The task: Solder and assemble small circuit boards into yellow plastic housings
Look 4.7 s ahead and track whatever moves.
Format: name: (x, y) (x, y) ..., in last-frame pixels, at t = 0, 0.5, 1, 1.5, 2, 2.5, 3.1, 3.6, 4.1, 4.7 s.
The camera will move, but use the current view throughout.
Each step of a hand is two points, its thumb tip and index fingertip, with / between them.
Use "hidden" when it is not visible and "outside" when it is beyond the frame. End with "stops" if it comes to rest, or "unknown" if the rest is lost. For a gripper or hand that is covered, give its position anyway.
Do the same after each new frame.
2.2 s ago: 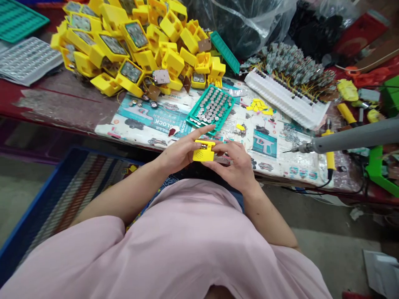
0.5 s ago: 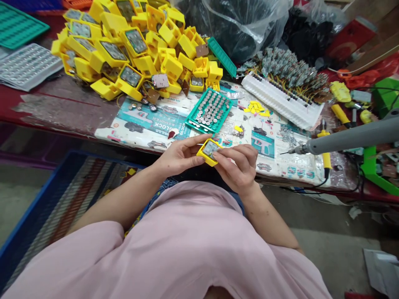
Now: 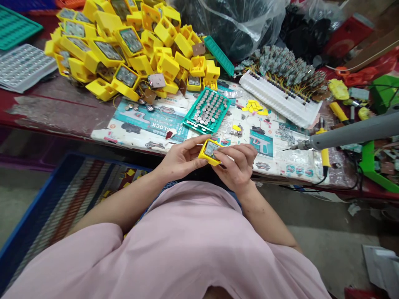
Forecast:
yellow plastic housing: (210, 152) (211, 152) (213, 156) (214, 152) (216, 149) (227, 155) (251, 133) (259, 139) stops
left hand: (209, 164)/(214, 137) (211, 164)/(215, 137) (212, 166)/(216, 142) (209, 164)/(216, 140) (208, 159)/(214, 132) (197, 136)/(216, 137) (216, 145)/(222, 138) (231, 132)/(236, 131) (235, 131)/(234, 131) (236, 129)/(233, 128)
right hand: (209, 162)/(210, 155) (209, 163)/(207, 153) (208, 162)/(208, 148) (214, 164)/(219, 140) (213, 160)/(222, 140) (204, 165)/(205, 145) (262, 131)/(247, 137) (273, 134)/(255, 144) (272, 136)/(258, 142) (271, 133)/(254, 139)

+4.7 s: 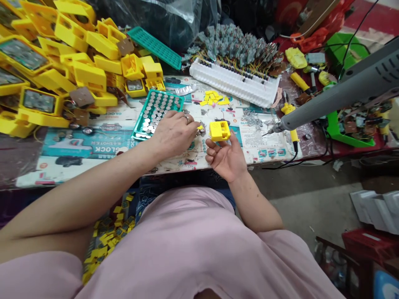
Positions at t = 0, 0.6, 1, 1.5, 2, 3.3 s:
yellow plastic housing: (219, 131) (215, 134) (197, 148) (192, 157) (184, 161) (180, 157)
small brown and grey circuit board: hidden hidden hidden (192, 156) (186, 161) (180, 157)
left hand: (195, 130)/(195, 127) (195, 131)/(201, 123) (199, 162)/(205, 134) (186, 148)/(198, 142) (189, 170)/(192, 148) (173, 166)/(180, 142)
right hand: (231, 125)/(215, 136) (220, 131)/(211, 134) (192, 164)/(201, 139) (189, 167)/(195, 145) unknown

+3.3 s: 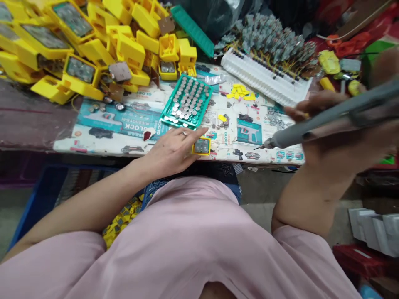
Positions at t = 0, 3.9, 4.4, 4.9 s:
yellow plastic housing: (201, 146) (208, 146) stops
small brown and grey circuit board: (201, 146) (208, 145) stops
grey electric screwdriver: hidden (327, 92) (341, 99) (376, 84)
left hand: (194, 154)/(204, 132) (214, 127)/(209, 130) unknown

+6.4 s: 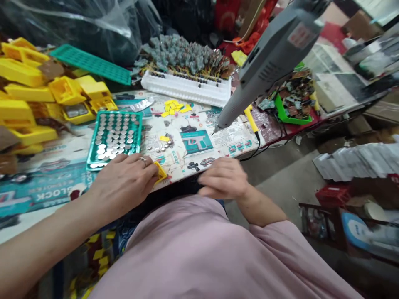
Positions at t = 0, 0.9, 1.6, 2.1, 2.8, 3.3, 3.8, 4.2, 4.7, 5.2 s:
yellow soldering iron: (247, 112) (310, 131) (182, 156) (186, 132) (175, 160) (168, 156) (216, 181) (191, 197) (186, 200) (186, 200)
left hand: (152, 173)/(149, 178) (157, 161)/(153, 162) (183, 156)/(186, 146) (178, 127)/(192, 127) (155, 173)/(151, 174) (151, 171)/(148, 171) (149, 168)/(150, 169) stops
right hand: (197, 192)/(197, 183) (296, 146)/(293, 144) (195, 185)/(194, 170) (196, 154)/(198, 118) (166, 183)/(160, 171) (162, 181)/(153, 167) (212, 183)/(209, 152) (186, 196)/(183, 194) (181, 196)/(178, 198) (179, 197)/(176, 199)

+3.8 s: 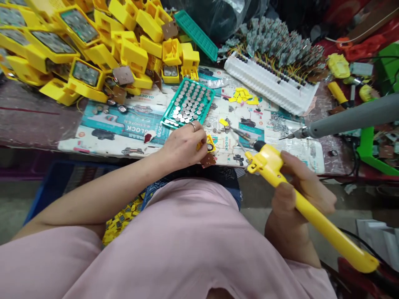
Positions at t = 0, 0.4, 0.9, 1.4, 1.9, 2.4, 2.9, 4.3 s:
yellow soldering iron: (284, 184) (248, 186) (244, 186) (243, 186) (246, 189) (244, 187) hidden (230, 134)
left hand: (205, 142)/(202, 143) (203, 142)/(202, 144) (203, 142)/(202, 144) (203, 142)/(203, 144) (205, 143)/(204, 143) (203, 143)/(204, 143) (199, 151)/(199, 148) (207, 156)/(211, 138)
right hand: (275, 184)/(286, 152) (236, 182)/(242, 179) (235, 179)/(237, 180) (232, 179)/(235, 180) (234, 180)/(237, 181) (233, 178)/(234, 182) unknown

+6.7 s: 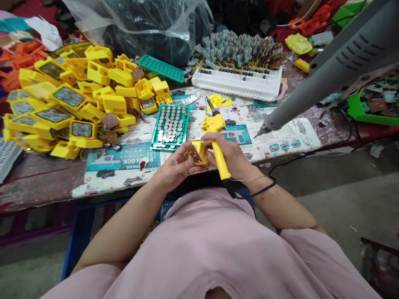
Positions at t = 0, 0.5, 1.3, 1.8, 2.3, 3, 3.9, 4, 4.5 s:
yellow plastic housing: (198, 153) (192, 151) (197, 154) (196, 154) (195, 153) (189, 147) (192, 147) (193, 146) (193, 141)
small brown and grey circuit board: (194, 154) (180, 136) (200, 142) (199, 140) (199, 139) (203, 134) hidden hidden hidden
yellow soldering iron: (216, 138) (224, 136) (219, 139) (213, 140) (217, 140) (227, 132) (209, 134) stops
left hand: (195, 158)/(198, 145) (200, 161)/(191, 139) (201, 159)/(188, 138) (201, 159)/(191, 134) (205, 161)/(184, 124) (187, 151)/(185, 137) (190, 146)/(191, 142) (191, 144)/(192, 141) (190, 139)/(201, 139)
right hand: (204, 153)/(201, 142) (206, 152)/(208, 140) (204, 150)/(205, 138) (203, 149)/(201, 139) (200, 149)/(205, 136) (205, 145)/(212, 131) (197, 147)/(192, 135) stops

